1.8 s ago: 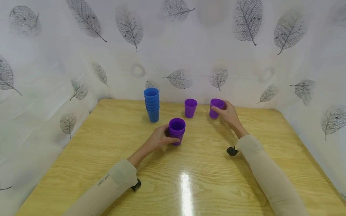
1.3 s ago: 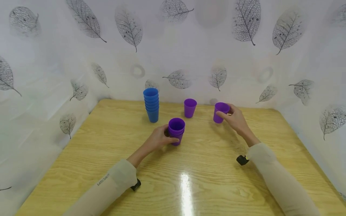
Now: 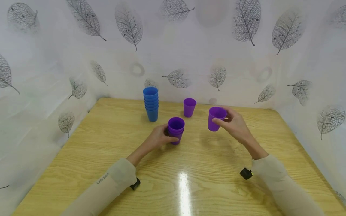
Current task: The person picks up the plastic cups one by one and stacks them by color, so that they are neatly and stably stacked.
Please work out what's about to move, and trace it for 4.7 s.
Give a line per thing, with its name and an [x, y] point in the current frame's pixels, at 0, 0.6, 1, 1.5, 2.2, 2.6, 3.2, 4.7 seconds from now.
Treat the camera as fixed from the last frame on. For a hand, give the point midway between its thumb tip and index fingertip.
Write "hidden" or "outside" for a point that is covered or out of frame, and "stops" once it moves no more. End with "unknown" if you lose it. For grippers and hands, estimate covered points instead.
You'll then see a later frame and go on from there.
purple plastic cup: [216, 119] [205, 124] [194, 122] [185, 118] [179, 114] [176, 122] stops
right hand: [214, 115] [203, 121] [193, 119] [183, 114] [177, 110] [182, 111] [188, 118] [205, 112]

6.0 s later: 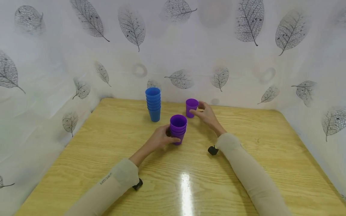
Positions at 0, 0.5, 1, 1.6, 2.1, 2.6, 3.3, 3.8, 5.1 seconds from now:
purple plastic cup: [191, 108] [192, 108] [192, 108] [197, 111] [202, 115] [205, 121] [206, 130] [202, 133] [185, 113]
right hand: [193, 106] [191, 105] [191, 105] [195, 107] [200, 112] [204, 119] [205, 127] [200, 131] [182, 109]

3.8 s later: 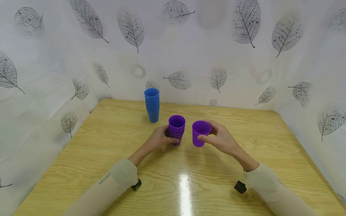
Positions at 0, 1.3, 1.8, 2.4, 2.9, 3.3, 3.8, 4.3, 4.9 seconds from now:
purple plastic cup: [201, 133] [183, 113] [180, 110] [179, 112] [177, 120] [177, 120] [178, 121] [178, 121] hidden
left hand: [177, 135] [177, 134] [177, 135] [177, 135] [177, 134] [177, 134] [177, 137] [165, 132] unknown
right hand: [199, 131] [181, 109] [178, 106] [177, 108] [178, 110] [181, 116] [177, 125] [176, 129] unknown

